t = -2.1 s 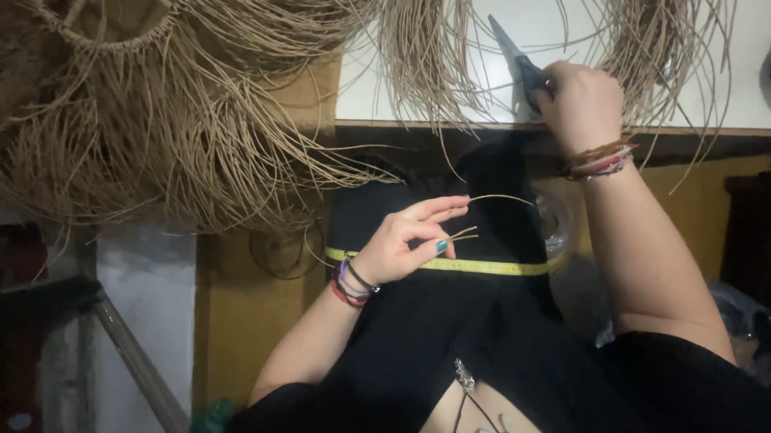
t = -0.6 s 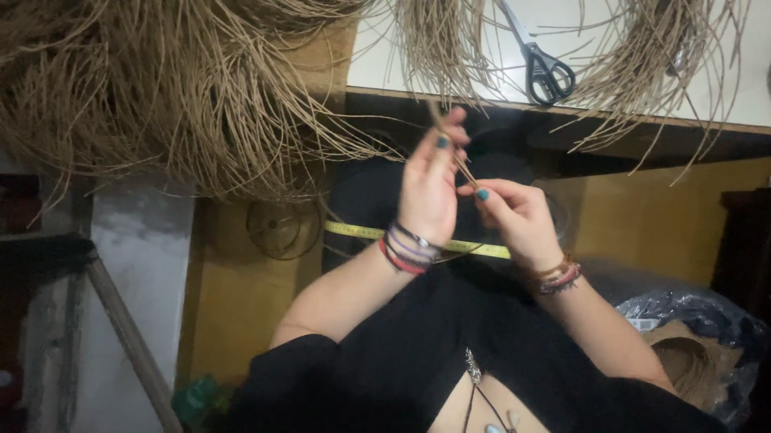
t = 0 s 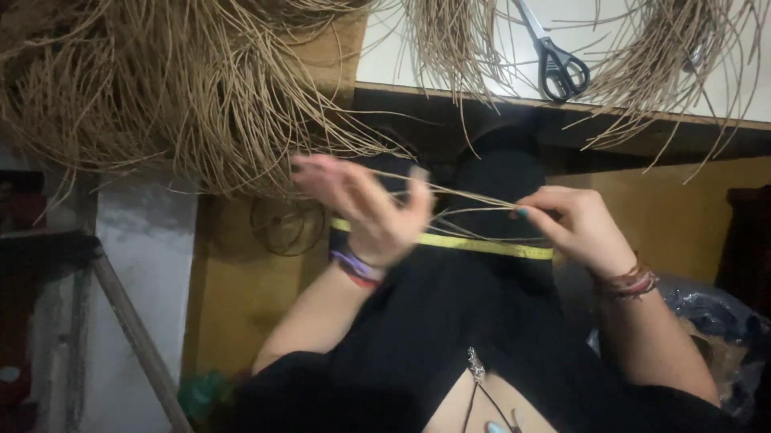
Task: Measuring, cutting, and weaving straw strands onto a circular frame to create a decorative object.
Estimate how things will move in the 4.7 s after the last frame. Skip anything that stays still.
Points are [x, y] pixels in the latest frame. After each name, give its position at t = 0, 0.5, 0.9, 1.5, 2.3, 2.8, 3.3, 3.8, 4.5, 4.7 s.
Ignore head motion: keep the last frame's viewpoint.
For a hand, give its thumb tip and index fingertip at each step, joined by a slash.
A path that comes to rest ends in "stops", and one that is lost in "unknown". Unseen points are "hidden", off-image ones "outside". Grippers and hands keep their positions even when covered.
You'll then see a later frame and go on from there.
black-handled scissors: [549, 53] [549, 53] [549, 53] [549, 53] [549, 53] [549, 53] [549, 53] [574, 59] [552, 220] [521, 215]
small bunch of straw strands: [464, 197] [476, 219] [443, 207] [480, 221] [432, 222] [460, 206] [476, 217] [464, 186] [453, 177] [462, 196]
left hand: [417, 165]/[353, 166] [446, 220]/[450, 215] [322, 204]/[321, 207] [457, 225]/[459, 225] [408, 224]/[407, 225] [386, 208]/[390, 208] [480, 227]/[477, 223] [452, 191]/[462, 204] [445, 183]/[454, 198] [464, 197]/[464, 212]
right hand: [525, 215]/[519, 210] [514, 225]/[508, 221] [560, 222]/[558, 216] [511, 220]/[520, 232] [483, 235]/[484, 183] [550, 211]/[534, 203] [499, 216]/[495, 222] [583, 94]/[597, 58] [564, 269]/[538, 244] [520, 260]/[500, 244]

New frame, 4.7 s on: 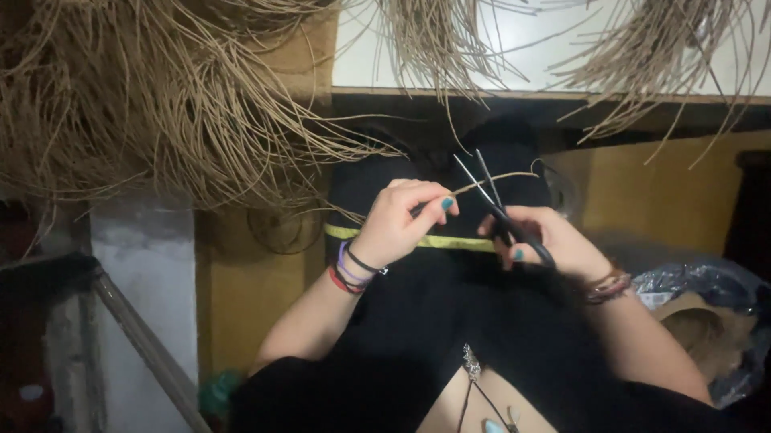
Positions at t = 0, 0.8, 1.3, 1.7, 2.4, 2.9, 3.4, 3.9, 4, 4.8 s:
black-handled scissors: [504, 219] [492, 222] [551, 40] [532, 43] stops
small bunch of straw strands: [446, 197] [466, 216] [456, 204] [464, 215] [450, 174] [462, 177] [484, 192] [490, 188] [490, 188] [465, 169]
left hand: [447, 198]/[449, 213] [465, 224]/[470, 245] [449, 215]/[471, 211] [460, 221]/[464, 243] [450, 164]/[473, 158] [466, 178]/[487, 182] [482, 195]/[498, 206] [486, 194]/[503, 207] [486, 196]/[501, 207] [471, 172]/[491, 182]
right hand: [510, 259]/[491, 241] [493, 261]/[494, 255] [564, 73]/[573, 46] [508, 141]/[487, 150] [462, 202]/[461, 204] [463, 206]/[462, 204] [497, 185]/[493, 157] [495, 184]/[497, 152] [497, 182]/[494, 156] [479, 189]/[463, 181]

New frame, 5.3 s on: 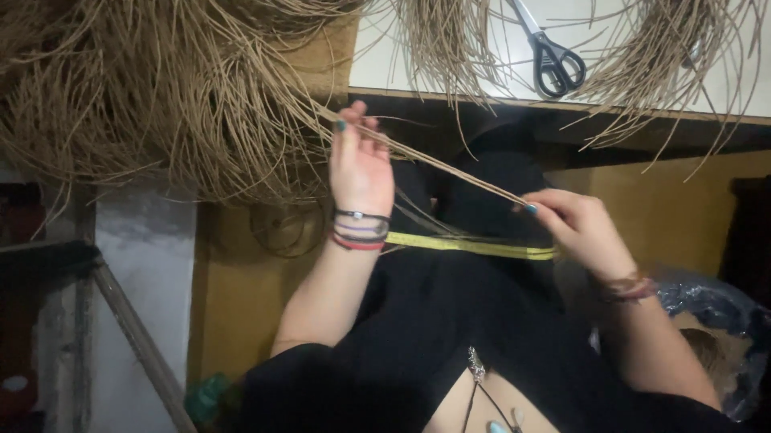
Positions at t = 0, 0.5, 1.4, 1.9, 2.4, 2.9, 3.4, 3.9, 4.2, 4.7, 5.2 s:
black-handled scissors: [545, 48] [545, 48] [545, 48] [545, 48] [545, 48] [556, 53] [579, 89] [499, 227] [490, 227] [541, 163] [545, 45]
small bunch of straw strands: [428, 161] [479, 215] [459, 231] [469, 215] [471, 212] [459, 187] [441, 182] [453, 209] [456, 220] [458, 210] [469, 231]
left hand: [344, 121]/[351, 113] [482, 220]/[481, 158] [439, 236]/[437, 176] [410, 213]/[419, 213] [475, 224]/[469, 221] [446, 197]/[453, 212] [432, 194]/[439, 203] [447, 217]/[447, 223] [452, 227]/[456, 236] [454, 216]/[461, 233] [456, 243]/[458, 253]
right hand: [534, 212]/[523, 207] [514, 222]/[505, 214] [496, 227]/[480, 220] [550, 215]/[529, 206] [489, 216]/[481, 218] [571, 86]/[585, 49] [587, 131]/[598, 88] [497, 270]/[494, 252] [489, 267]/[488, 252] [529, 203]/[537, 160] [532, 85]/[522, 102]

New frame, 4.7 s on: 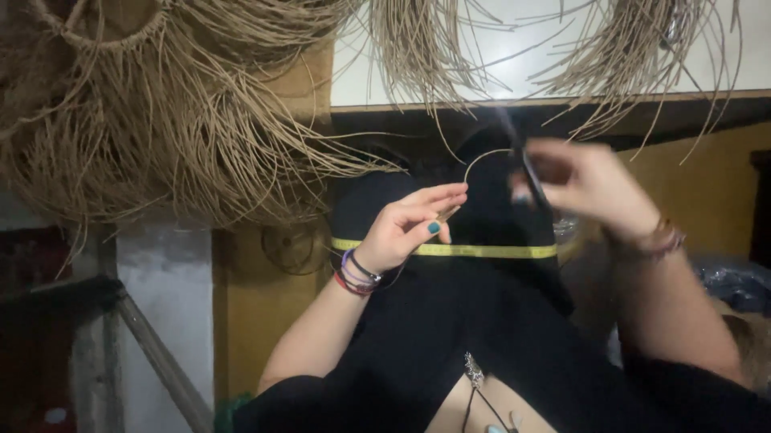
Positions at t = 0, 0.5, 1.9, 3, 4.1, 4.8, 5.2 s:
black-handled scissors: [524, 162] [520, 44] stops
small bunch of straw strands: [443, 218] [454, 239] [438, 181] [393, 209] [440, 232] [458, 217] [466, 220]
left hand: [439, 224]/[449, 240] [443, 251]/[446, 261] [435, 181]/[456, 176] [290, 143]/[262, 124] [359, 252]/[361, 225] [407, 232]/[404, 233] [468, 230]/[468, 229]
right hand: [517, 202]/[523, 158] [508, 84]/[501, 102] [450, 208]/[445, 211] [505, 219]/[494, 221] [512, 230]/[508, 225] [542, 201]/[531, 198] [485, 218]/[490, 220]

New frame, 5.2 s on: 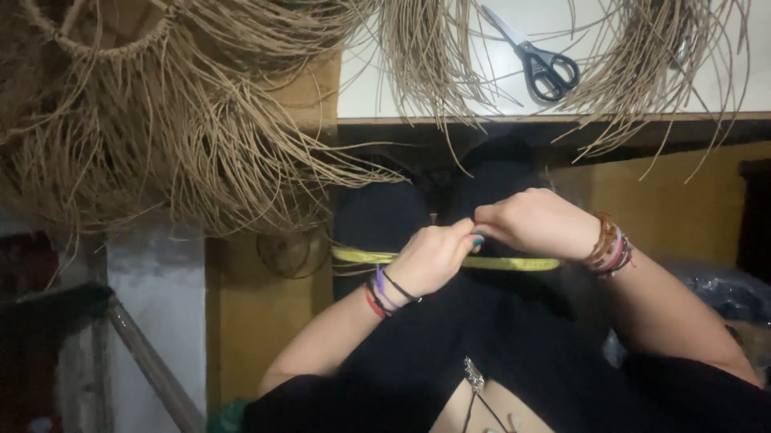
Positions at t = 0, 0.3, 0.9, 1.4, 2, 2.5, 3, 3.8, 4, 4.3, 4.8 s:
black-handled scissors: [534, 58] [534, 58] [575, 136] [531, 257] [501, 243] [512, 237] [540, 59] [527, 66] stops
small bunch of straw strands: [470, 230] [460, 212] [448, 206] [451, 214] [469, 238] [476, 236] [484, 245] [442, 179] [451, 187] [452, 192] [434, 195]
left hand: [472, 240]/[473, 238] [449, 222]/[453, 234] [439, 217]/[442, 230] [440, 223]/[448, 238] [463, 245]/[465, 255] [474, 245]/[481, 259] [474, 259]/[483, 266] [445, 184]/[466, 183] [453, 191]/[473, 187] [456, 196]/[475, 194] [408, 170]/[426, 172]
right hand: [489, 228]/[494, 230] [568, 93]/[565, 62] [574, 182]/[570, 141] [539, 306]/[526, 281] [492, 288]/[489, 259] [507, 279]/[504, 258] [558, 82]/[566, 71] [472, 214]/[469, 211] [462, 216]/[459, 216] [470, 223]/[464, 225] [466, 220]/[461, 240]

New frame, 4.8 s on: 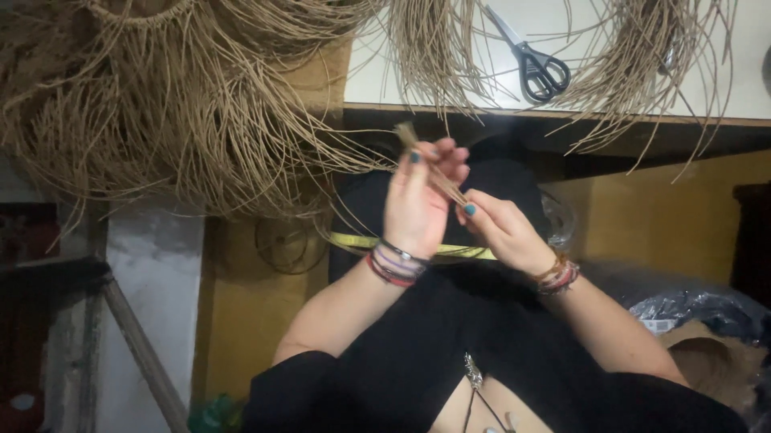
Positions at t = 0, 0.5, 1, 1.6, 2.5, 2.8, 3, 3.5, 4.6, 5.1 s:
black-handled scissors: [528, 58] [528, 58] [528, 58] [528, 58] [528, 58] [528, 58] [528, 58] [554, 56] [499, 222] [511, 218]
small bunch of straw strands: [440, 178] [406, 212] [482, 240] [444, 216] [486, 215] [475, 207] [474, 201] [463, 181] [467, 215] [476, 220]
left hand: [416, 152]/[434, 154] [258, 163]/[267, 160] [488, 249]/[486, 210] [332, 227]/[340, 217] [482, 218]/[478, 217] [467, 209]/[466, 211] [477, 205]/[472, 208] [452, 192]/[457, 200] [459, 217]/[463, 232] [476, 229]/[496, 226]
right hand: [470, 205]/[463, 226] [542, 236]/[551, 252] [494, 248]/[504, 245] [559, 221]/[573, 231] [511, 208]/[517, 214] [499, 203]/[503, 207] [492, 198]/[496, 203] [568, 84]/[581, 67] [497, 275]/[488, 239] [507, 256]/[500, 250]

